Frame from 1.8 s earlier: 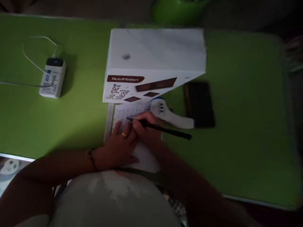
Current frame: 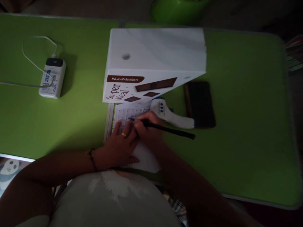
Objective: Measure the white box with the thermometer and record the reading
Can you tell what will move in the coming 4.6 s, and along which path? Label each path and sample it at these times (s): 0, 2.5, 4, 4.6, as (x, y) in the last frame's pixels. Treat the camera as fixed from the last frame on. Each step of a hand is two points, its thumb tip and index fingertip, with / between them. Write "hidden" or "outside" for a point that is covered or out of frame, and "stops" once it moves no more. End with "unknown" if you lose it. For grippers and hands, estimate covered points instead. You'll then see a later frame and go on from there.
black pen: (162, 128) (130, 146) stops
white and blue infrared thermometer: (169, 115) (210, 124) (161, 115) (161, 115)
white NutriMotion Super Meal box: (151, 66) (138, 90) (143, 88) (143, 88)
left hand: (136, 161)/(139, 133) (122, 104)/(112, 91) (126, 105)/(119, 91) (127, 105)/(119, 92)
right hand: (136, 120)/(139, 123) (191, 140)/(172, 113) (148, 122)/(138, 117) (149, 123)/(139, 117)

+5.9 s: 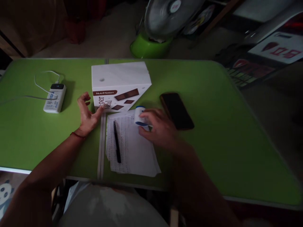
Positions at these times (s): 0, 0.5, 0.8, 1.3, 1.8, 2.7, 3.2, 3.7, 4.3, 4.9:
black pen: (117, 143) (129, 131) (135, 130) (144, 124) (141, 126) (136, 127) (136, 127) (137, 127) stops
white and blue infrared thermometer: (142, 118) (151, 120) stops
white NutriMotion Super Meal box: (120, 86) (128, 83) stops
left hand: (104, 106)/(90, 95) (135, 159)/(131, 162) (135, 168)/(139, 151) (135, 176)/(143, 148) stops
right hand: (138, 128)/(136, 120) (128, 126)/(121, 122) (128, 127)/(126, 123) (129, 125)/(128, 123) (128, 125)/(129, 125) (125, 126)/(126, 128) (126, 126)/(127, 129) (126, 125)/(128, 128) stops

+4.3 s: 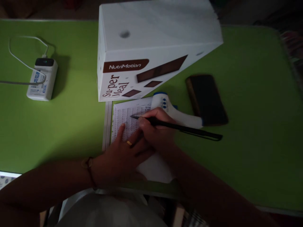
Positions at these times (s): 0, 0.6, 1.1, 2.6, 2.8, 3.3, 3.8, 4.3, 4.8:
right hand: (140, 118)/(143, 121) (140, 119)/(142, 122) (138, 120)/(138, 124) (138, 120)/(142, 123) (140, 120)/(143, 123) (140, 121)/(143, 123) (136, 121)/(138, 125) (138, 121)/(140, 125) (139, 122)/(141, 125)

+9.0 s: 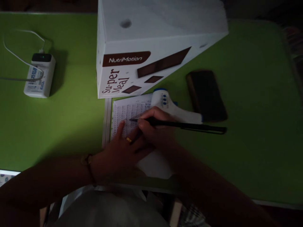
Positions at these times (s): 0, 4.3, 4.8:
white NutriMotion Super Meal box: (152, 45) (150, 80) (150, 80)
left hand: (144, 175)/(156, 144) (127, 106)/(113, 87) (127, 105)/(114, 86)

